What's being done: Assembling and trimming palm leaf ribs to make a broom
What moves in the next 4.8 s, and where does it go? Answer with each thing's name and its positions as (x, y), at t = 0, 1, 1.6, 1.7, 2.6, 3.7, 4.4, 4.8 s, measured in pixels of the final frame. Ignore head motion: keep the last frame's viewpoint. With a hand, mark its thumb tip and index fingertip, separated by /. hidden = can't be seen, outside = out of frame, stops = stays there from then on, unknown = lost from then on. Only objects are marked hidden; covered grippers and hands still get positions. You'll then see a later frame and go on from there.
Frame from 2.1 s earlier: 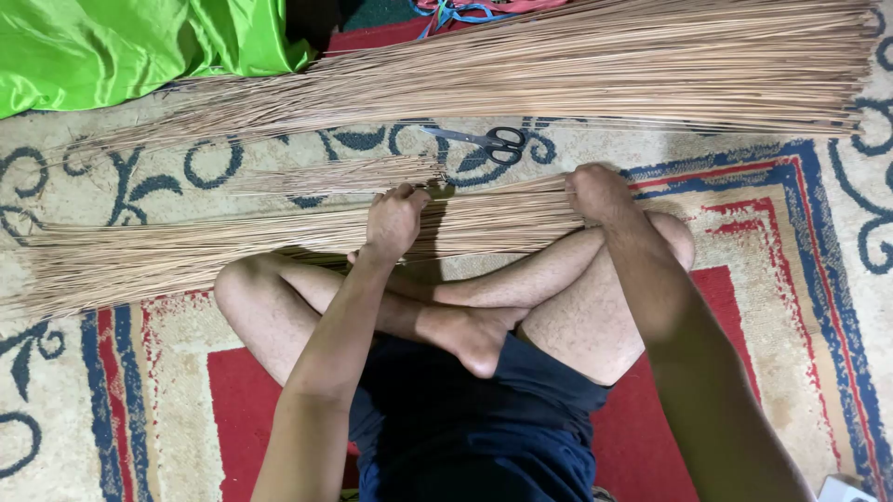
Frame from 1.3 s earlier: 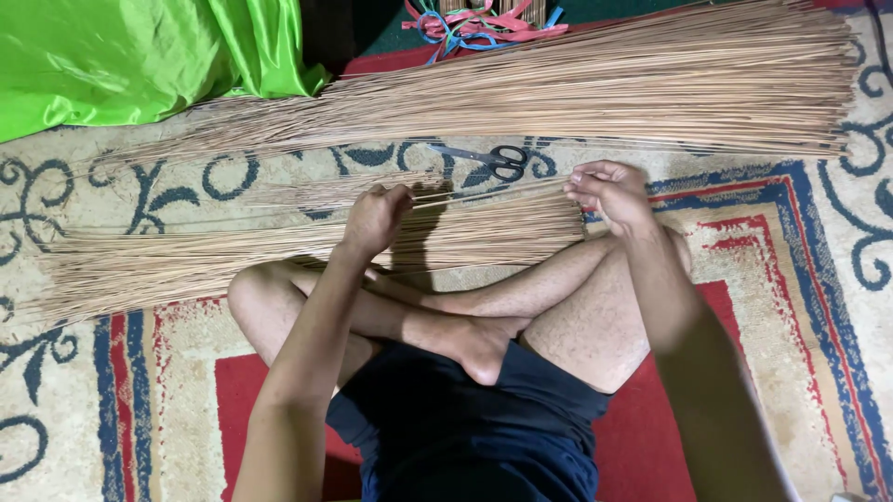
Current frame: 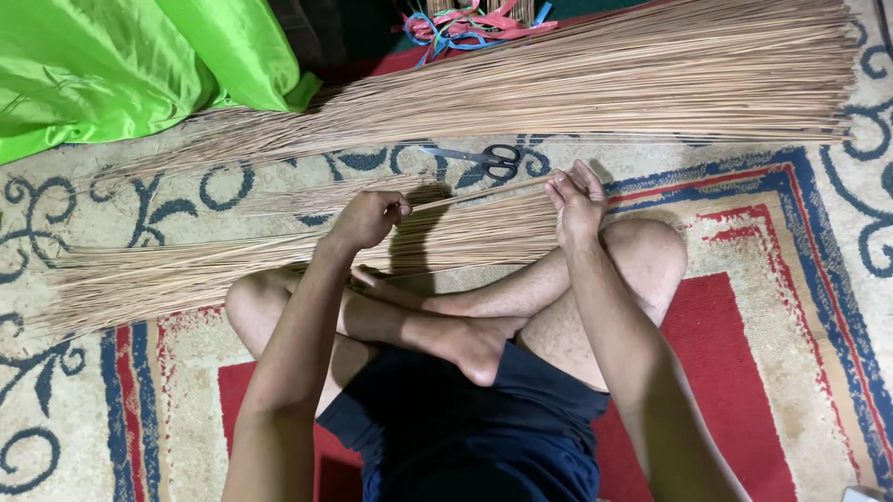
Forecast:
thin palm leaf rib: (307, 229) (305, 232) (317, 226) (322, 225) (441, 214) (529, 204) (621, 209) (628, 223)
left hand: (403, 209)/(406, 213) (405, 217)/(406, 225) (443, 228)/(444, 227) (444, 227)/(446, 227) (424, 225)/(437, 225) (401, 229)/(408, 228) (407, 230)/(413, 224) (419, 235)/(426, 234)
right hand: (559, 174)/(576, 161) (566, 173)/(575, 164) (471, 225)/(466, 222) (473, 224)/(470, 224) (488, 221)/(482, 219) (534, 214)/(531, 211) (532, 214)/(528, 214) (465, 235)/(464, 237)

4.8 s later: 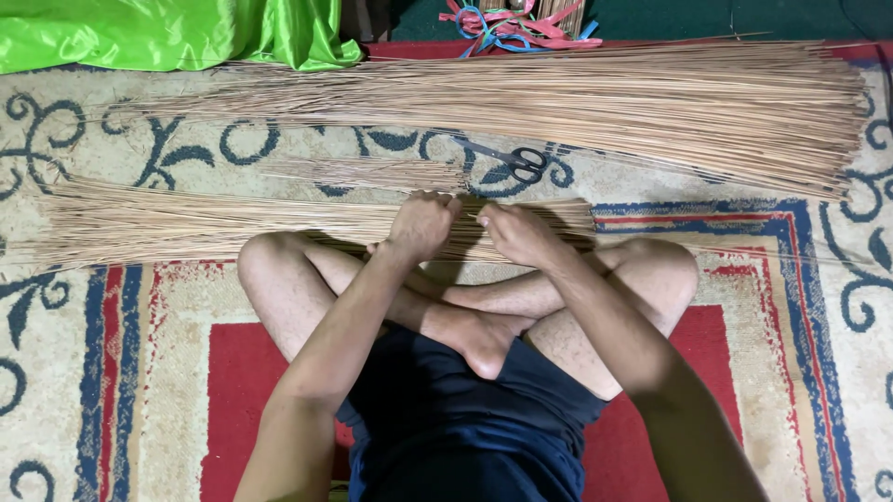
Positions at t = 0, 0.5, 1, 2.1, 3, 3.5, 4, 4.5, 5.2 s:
black-handled scissors: (508, 159) (508, 159) (508, 159) (491, 149) (460, 151) (463, 151) (459, 149) (460, 150) (458, 159)
thin palm leaf rib: (649, 241) (650, 242) (636, 233) (574, 224) (556, 221) (553, 220) (554, 221) (556, 221) (558, 232)
left hand: (441, 222)/(447, 222) (430, 204)/(418, 189) (426, 192)/(427, 179) (442, 195)/(432, 191) (445, 193)/(435, 185) (443, 192)/(434, 184) (443, 192)/(433, 184) (444, 193)/(434, 185) (440, 198)/(430, 191)
right hand: (489, 229)/(486, 230) (470, 207)/(465, 207) (496, 180)/(495, 189) (503, 175)/(525, 159) (464, 166)/(488, 146) (467, 165)/(490, 148) (465, 163)/(487, 149) (466, 165)/(486, 150) (467, 172)/(478, 156)

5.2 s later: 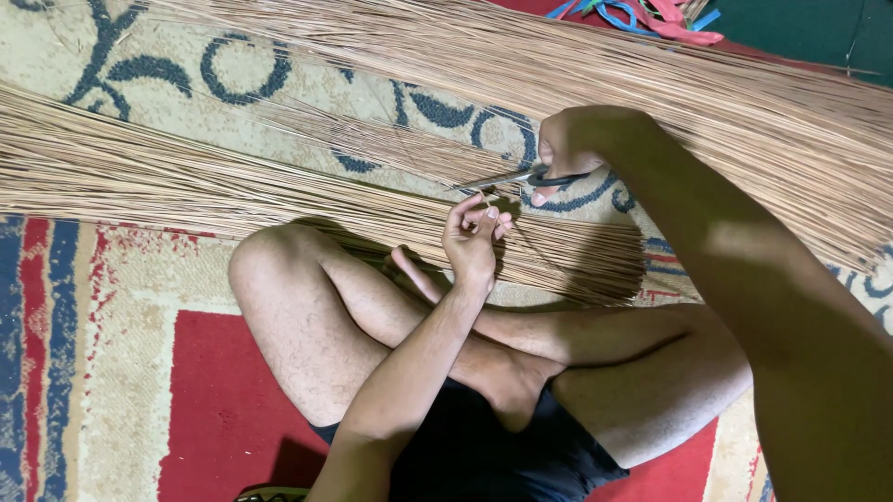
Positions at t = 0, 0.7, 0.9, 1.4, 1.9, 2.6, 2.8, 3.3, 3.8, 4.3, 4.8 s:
black-handled scissors: (530, 174) (551, 157) stops
thin palm leaf rib: (628, 290) (638, 296) (638, 294) (667, 283) (703, 286) (633, 260) (559, 240) (453, 209) (385, 215) hidden hidden
left hand: (490, 210)/(478, 196) (484, 210)/(483, 199) (481, 208)/(478, 199) (386, 157)/(386, 146) (504, 261)/(498, 245) (524, 274)/(535, 241) (506, 254)/(507, 242) (465, 231)/(467, 211) (475, 253)/(491, 241) (483, 246)/(497, 240) (483, 240)/(497, 231)
right hand: (542, 197)/(554, 175) (578, 181)/(581, 167) (572, 182)/(569, 175) (591, 249)/(581, 258) (553, 248)/(542, 246) (567, 256)/(550, 242) (571, 253)/(563, 248) (589, 244)/(584, 240) (566, 262)/(562, 254) (563, 251)/(557, 247) (567, 253)/(567, 244)

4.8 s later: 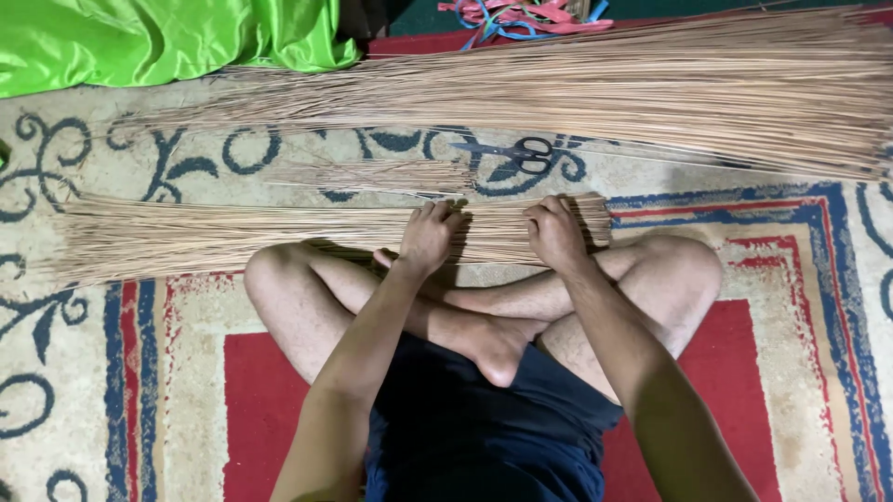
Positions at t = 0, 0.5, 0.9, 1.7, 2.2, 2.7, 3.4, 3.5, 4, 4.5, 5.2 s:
thin palm leaf rib: (635, 156) (635, 156) (623, 153) (606, 158) (590, 145) (564, 175) (464, 189) (443, 189) (376, 206) (354, 208) hidden
left hand: (451, 229)/(463, 220) (341, 185)/(349, 155) (351, 176)/(359, 151) (408, 173)/(421, 155) (430, 154)/(442, 131) (414, 183)/(415, 175) (418, 195)/(420, 194) (402, 192)/(396, 190) (486, 213)/(487, 206) (464, 210)/(459, 212) (470, 218)/(467, 212)
right hand: (529, 224)/(525, 215) (492, 200)/(488, 191) (501, 146)/(502, 139) (496, 143)/(498, 142) (494, 146)/(496, 139) (538, 184)/(538, 183) (545, 202)/(542, 192) (562, 201)/(562, 195) (503, 209)/(501, 208) (602, 207)/(595, 201) (596, 219)/(594, 213)

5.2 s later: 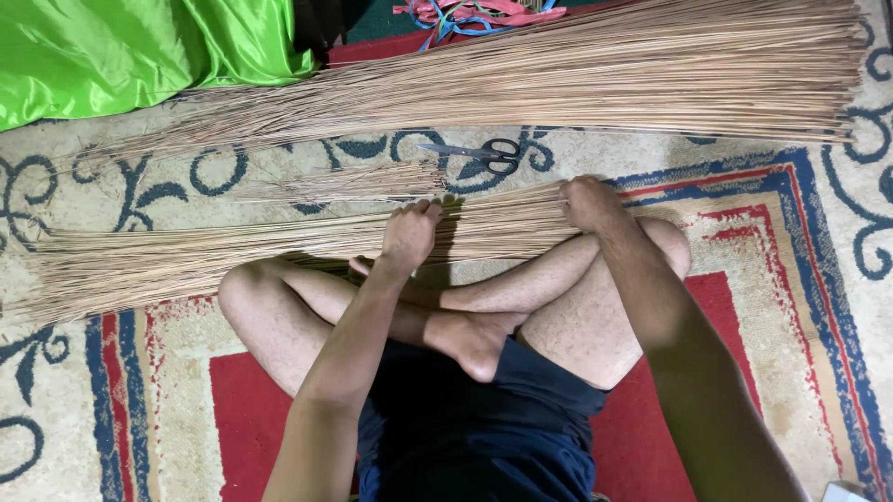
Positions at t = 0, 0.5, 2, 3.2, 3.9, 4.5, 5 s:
thin palm leaf rib: hidden (326, 220) (319, 206) (393, 201) (462, 201) (486, 203) (535, 199)
left hand: (439, 219)/(436, 214) (430, 213)/(431, 210) (408, 195)/(406, 203) (389, 209)/(400, 208) (404, 224)/(413, 212) (428, 225)/(436, 220) (394, 218)/(394, 219)
right hand: (564, 208)/(562, 202) (579, 196)/(570, 190) (575, 165)/(588, 157) (534, 210)/(528, 211) (504, 209)/(500, 207) (464, 214)/(458, 213) (528, 208)/(529, 208)

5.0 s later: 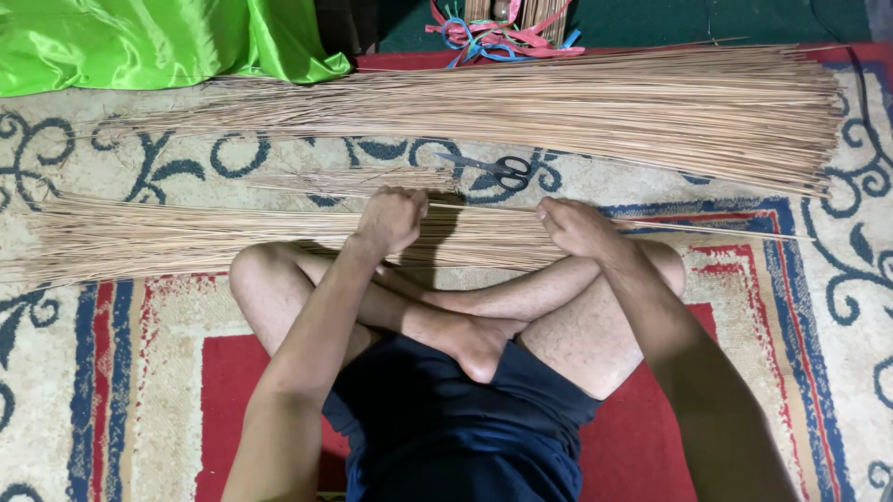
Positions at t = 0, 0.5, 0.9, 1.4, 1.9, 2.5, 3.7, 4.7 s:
black-handled scissors: (494, 169) (494, 169) (494, 169) (494, 169) (494, 169) (495, 169) (456, 157) (446, 160)
thin palm leaf rib: (551, 211) (625, 230) (640, 239) (641, 252) (630, 242) (612, 233) (536, 236) (534, 233)
left hand: (416, 214)/(415, 216) (442, 220)/(441, 221) (425, 225)/(424, 223) (440, 222)/(434, 214) (417, 185)/(412, 167) (419, 203)/(419, 187) (432, 196)/(426, 187) (436, 197)/(429, 186)
right hand: (543, 218)/(544, 219) (510, 220)/(506, 223) (497, 220)/(489, 225) (462, 205)/(458, 215) (468, 204)/(462, 217) (515, 187)/(518, 171) (467, 177)/(488, 161) (458, 179)/(484, 156)

